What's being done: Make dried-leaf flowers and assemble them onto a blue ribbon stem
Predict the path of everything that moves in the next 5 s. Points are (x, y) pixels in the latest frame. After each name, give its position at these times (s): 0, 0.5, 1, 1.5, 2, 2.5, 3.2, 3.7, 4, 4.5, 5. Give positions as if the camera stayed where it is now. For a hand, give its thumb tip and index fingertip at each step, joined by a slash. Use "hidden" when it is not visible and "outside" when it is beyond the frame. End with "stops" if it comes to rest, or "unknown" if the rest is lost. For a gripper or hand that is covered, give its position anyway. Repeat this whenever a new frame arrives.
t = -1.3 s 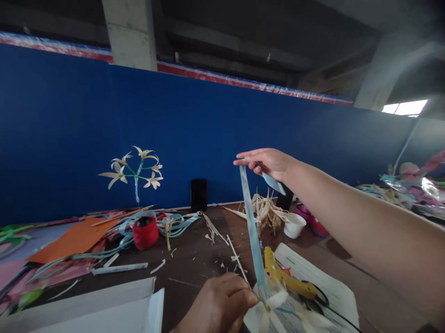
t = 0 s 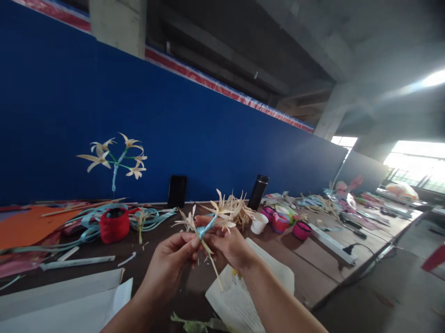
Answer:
dried-leaf flower sprig with blue ribbon stem: (207, 227) (207, 228) (202, 226) (199, 227) (199, 223) (197, 223) (198, 219) (196, 217) (198, 214) (201, 212) (199, 209)
left hand: (201, 240)/(200, 245) (201, 240)/(199, 246) (196, 236)/(196, 242) (194, 235)/(194, 238) (188, 236)/(190, 236) (183, 238)/(188, 241) (184, 241)/(189, 239) (185, 243)/(192, 235) (187, 241)/(195, 230) (194, 248)/(199, 226) (191, 242)/(197, 227)
right hand: (202, 236)/(196, 220) (198, 232)/(195, 230) (195, 236)/(191, 237) (204, 240)/(196, 232) (198, 239)/(193, 234) (197, 241)/(190, 234) (194, 238)/(184, 237) (193, 238)/(184, 232) (194, 228)/(187, 231) (197, 222)/(192, 224) (196, 225)/(192, 228)

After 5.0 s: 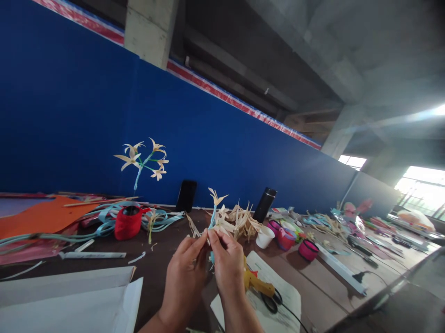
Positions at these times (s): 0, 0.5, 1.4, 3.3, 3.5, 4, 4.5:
left hand: (205, 247)/(211, 233) (206, 254)/(213, 239) (204, 234)/(203, 227) unknown
right hand: (211, 232)/(206, 234) (209, 232)/(205, 236) (218, 235)/(213, 240) unknown

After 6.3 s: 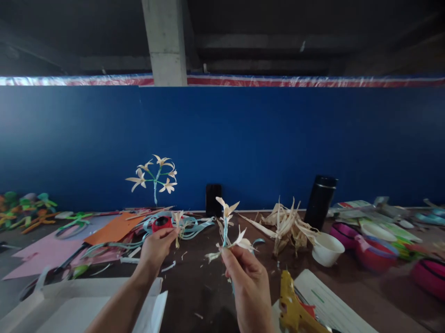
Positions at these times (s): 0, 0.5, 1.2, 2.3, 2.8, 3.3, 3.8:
dried-leaf flower sprig with blue ribbon stem: (226, 232) (224, 235) (221, 236) (221, 236) (220, 234) (218, 236) (217, 235)
single dried-leaf flower: (178, 224) (198, 242) (206, 236) (207, 237) (202, 239) stops
left hand: (179, 228)/(178, 233) (207, 257)/(202, 257) (214, 252)/(210, 257) (214, 252)/(210, 256) (213, 253)/(212, 254) (214, 253)/(210, 255) (211, 255)/(206, 252)
right hand: (226, 250)/(223, 265) (221, 251)/(218, 258) (220, 253)/(212, 255) (219, 256)/(215, 256) (218, 255)/(212, 254) stops

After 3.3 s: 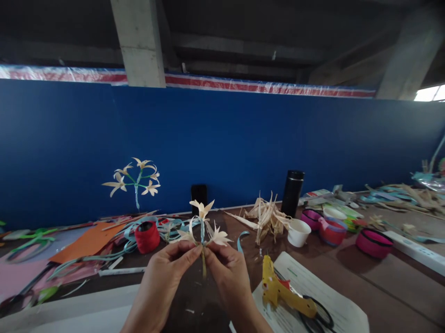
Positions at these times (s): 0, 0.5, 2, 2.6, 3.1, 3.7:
left hand: (201, 247)/(197, 249) (198, 249)/(193, 247) (198, 250)/(194, 249) (201, 253)/(197, 246) (196, 250)/(192, 247) (195, 251)/(189, 257)
right hand: (204, 249)/(198, 247) (203, 251)/(198, 250) (202, 252)/(197, 256) (204, 250)/(200, 255) (203, 253)/(197, 254) (201, 258)/(198, 262)

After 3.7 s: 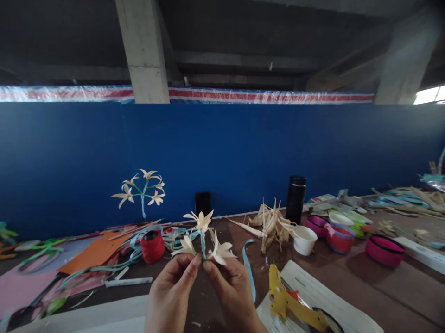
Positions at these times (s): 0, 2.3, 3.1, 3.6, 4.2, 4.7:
dried-leaf flower sprig with blue ribbon stem: (204, 242) (234, 233) (228, 233) (228, 233) (227, 233) (216, 235)
single dried-leaf flower: (187, 248) (214, 232) (210, 235) (209, 235) (210, 235) (199, 244)
right hand: (207, 266)/(203, 270) (231, 252)/(229, 251) (229, 255)/(223, 251) (228, 256)/(222, 250) (225, 248)/(221, 255) (213, 253)/(210, 261)

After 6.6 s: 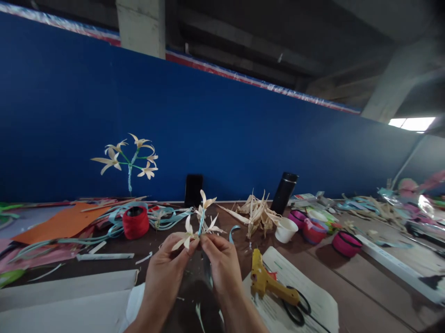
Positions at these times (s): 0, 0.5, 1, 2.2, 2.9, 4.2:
dried-leaf flower sprig with blue ribbon stem: (203, 222) (200, 222) (199, 223) (195, 220) (193, 223) (202, 223)
single dried-leaf flower: (187, 237) (179, 235) (177, 239) (172, 234) (172, 234) (179, 236)
left hand: (197, 241)/(196, 237) (197, 239)/(196, 239) (193, 242)/(195, 237) (189, 237)/(191, 239) (186, 238)/(189, 238) (195, 243)/(198, 240)
right hand: (202, 236)/(195, 240) (201, 238)/(194, 239) (201, 241)/(193, 242) (201, 235)/(196, 233) (202, 240)/(198, 239) (204, 246)/(195, 240)

